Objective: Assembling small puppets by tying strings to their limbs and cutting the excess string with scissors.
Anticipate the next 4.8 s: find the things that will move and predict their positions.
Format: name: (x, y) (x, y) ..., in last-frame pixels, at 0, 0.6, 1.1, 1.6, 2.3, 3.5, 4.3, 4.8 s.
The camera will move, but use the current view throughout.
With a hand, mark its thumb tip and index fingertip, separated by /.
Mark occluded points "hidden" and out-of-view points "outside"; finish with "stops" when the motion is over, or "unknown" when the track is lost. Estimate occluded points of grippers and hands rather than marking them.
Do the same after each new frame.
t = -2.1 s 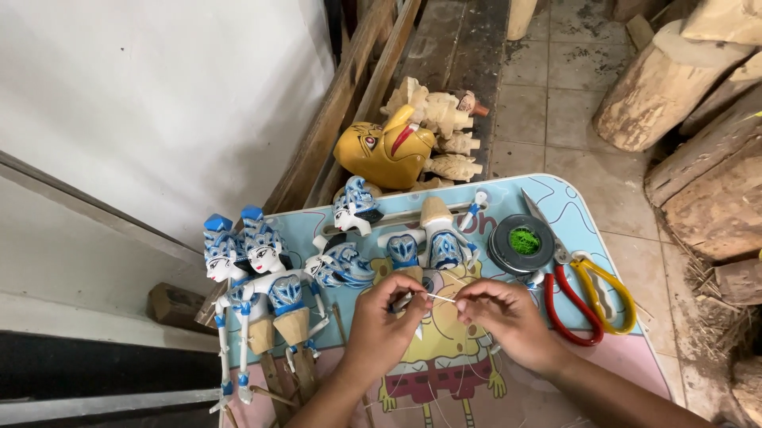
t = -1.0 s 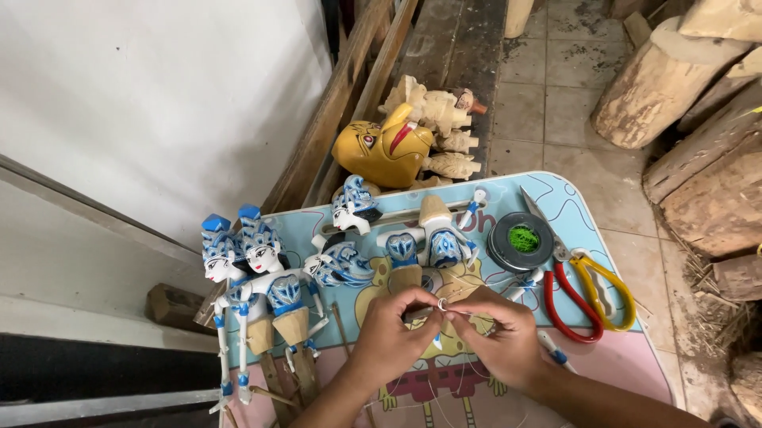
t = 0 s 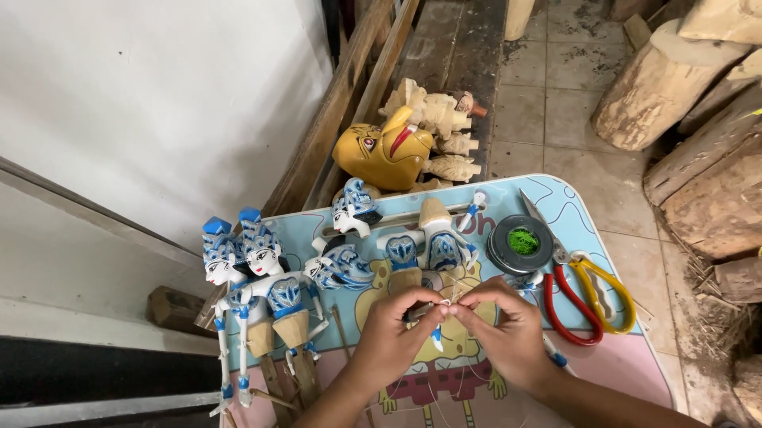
left hand: (447, 310)/(449, 306) (446, 309)/(449, 305) (446, 311)/(446, 310) (443, 308)/(433, 285) (449, 315)/(451, 312) (445, 316)/(451, 315) (443, 315)/(448, 318) (440, 311)/(443, 311)
right hand: (452, 315)/(457, 303) (453, 313)/(446, 301) (457, 310)/(446, 314) (454, 304)/(443, 312) (458, 311)/(451, 317) (447, 323)/(452, 313) (455, 316)/(450, 311) (454, 321)/(447, 292)

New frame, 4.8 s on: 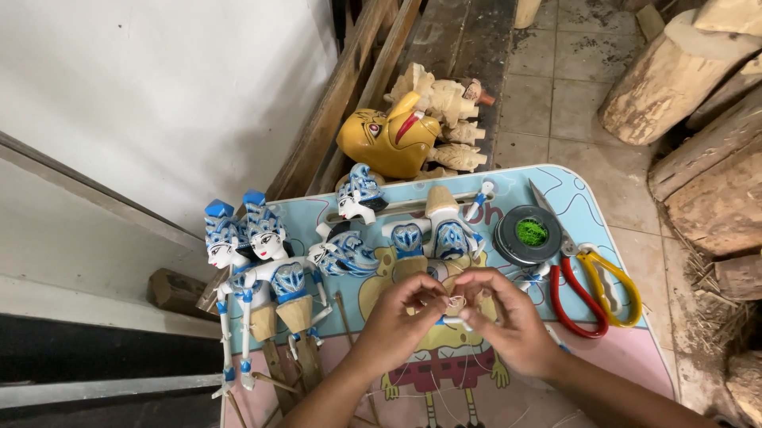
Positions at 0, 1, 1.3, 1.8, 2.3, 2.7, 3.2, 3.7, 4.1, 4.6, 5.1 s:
white and blue puppet arm with string: (450, 320) (452, 313) (442, 304) (434, 308) (436, 307) (425, 315) (415, 305) (429, 330) (436, 337) (443, 338) (456, 325)
left hand: (446, 302)/(449, 303) (476, 337)/(465, 299) (455, 311)/(468, 290) (451, 309)/(459, 322) (453, 315)/(462, 298) (454, 307)/(457, 313) (439, 301)/(441, 298) (439, 302)/(441, 299) (446, 305)/(447, 306) (453, 308)/(459, 305) (453, 306)/(460, 303)
right hand: (460, 313)/(454, 283) (466, 308)/(461, 295) (473, 296)/(468, 282) (484, 308)/(497, 262) (464, 303)/(458, 282) (463, 307)/(460, 296) (468, 301)/(461, 294) (479, 299)/(475, 310) (470, 312)/(469, 302) (456, 313)/(458, 300) (459, 309)/(461, 307)

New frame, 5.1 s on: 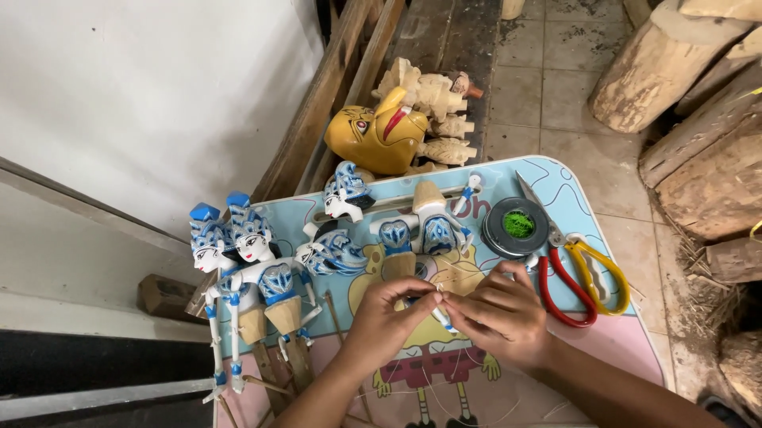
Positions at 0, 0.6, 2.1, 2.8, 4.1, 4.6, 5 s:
right hand: (445, 303)/(446, 300) (448, 302)/(463, 289) (454, 300)/(447, 305) (452, 295)/(440, 297) (445, 307)/(445, 291) (445, 306)/(443, 291) (450, 302)/(445, 297)

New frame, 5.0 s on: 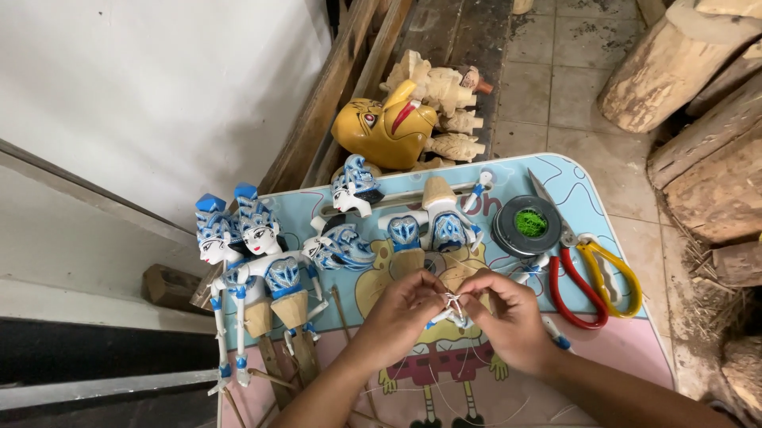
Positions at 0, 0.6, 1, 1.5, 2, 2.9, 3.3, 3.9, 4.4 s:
white and blue puppet arm with string: (445, 316) (447, 312) (447, 312) (444, 309) (445, 308) (445, 317) (439, 336) (452, 326) (435, 328)
left hand: (444, 299)/(449, 301) (443, 296)/(448, 299) (444, 293)/(449, 302) (444, 292)/(446, 299) (446, 295)/(452, 290) (453, 303)/(455, 309) (447, 305)/(463, 293) (457, 303)/(462, 307) (450, 295)/(453, 298)
right hand: (461, 301)/(456, 296) (459, 310)/(452, 280) (464, 291)/(459, 291) (489, 283)/(505, 253) (459, 298)/(457, 290) (468, 292)/(466, 287) (477, 284)/(475, 283) (485, 283)/(481, 285) (488, 276)/(486, 261)

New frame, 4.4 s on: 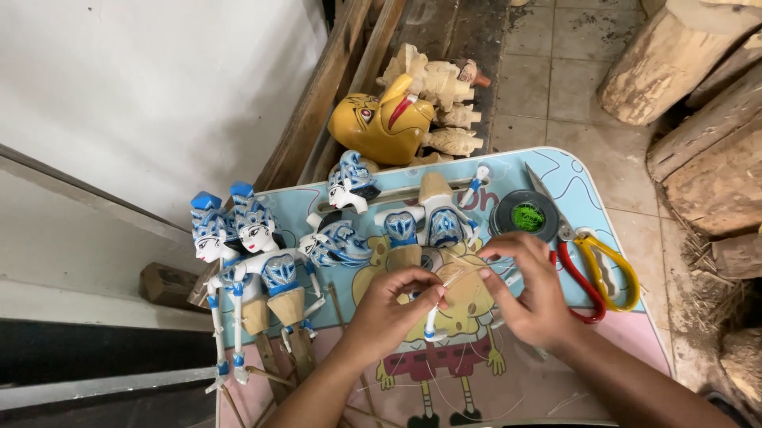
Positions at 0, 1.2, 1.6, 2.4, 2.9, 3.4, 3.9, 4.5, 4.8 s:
white and blue puppet arm with string: (430, 325) (428, 307) (430, 305) (420, 310) (420, 307) (409, 298) (408, 298) (410, 284) (427, 295)
scissors with red and yellow handles: (577, 248) (576, 239) (584, 206) (538, 279) (535, 286) (534, 287) (526, 287) (513, 283) (513, 282)
left hand: (445, 291)/(448, 294) (428, 278)/(436, 274) (429, 280)/(435, 277) (414, 271)/(419, 265) (416, 272)/(418, 268) (411, 270)/(415, 262) (413, 272)/(417, 262) (422, 276)/(422, 271) (431, 286)/(425, 247)
right hand: (483, 272)/(481, 256) (571, 263)/(592, 243) (564, 232)/(582, 204) (532, 325)/(529, 265) (542, 337)/(526, 277) (542, 340)/(537, 284) (529, 332)/(525, 279) (512, 331)/(512, 277) (512, 329)/(514, 278)

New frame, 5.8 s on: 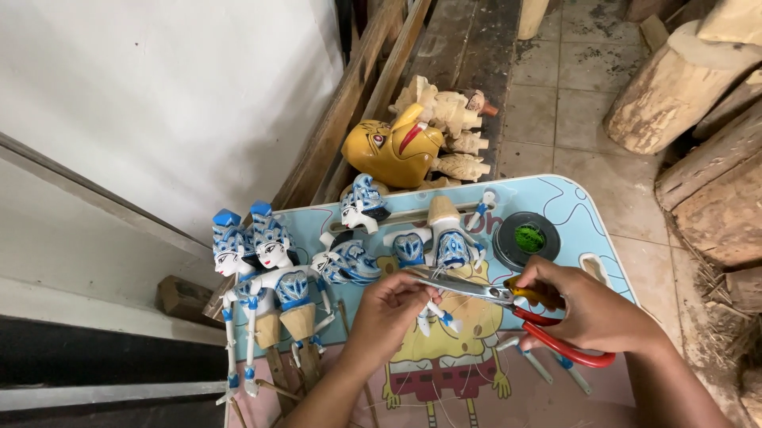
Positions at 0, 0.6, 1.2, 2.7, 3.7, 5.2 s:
white and blue puppet arm with string: (431, 310) (430, 301) (424, 290) (421, 296) stops
scissors with red and yellow handles: (516, 301) (524, 299) (522, 319) (503, 321) stops
left hand: (432, 294)/(436, 295) (414, 280)/(419, 274) (402, 268)/(407, 262) (410, 278)/(411, 266) (416, 279)/(420, 269) (419, 279)/(425, 269)
right hand: (516, 350)/(520, 302) (522, 347)/(520, 293) (560, 332)/(517, 286) (550, 288)/(502, 344) (554, 285)/(524, 360) (553, 277)/(521, 355)

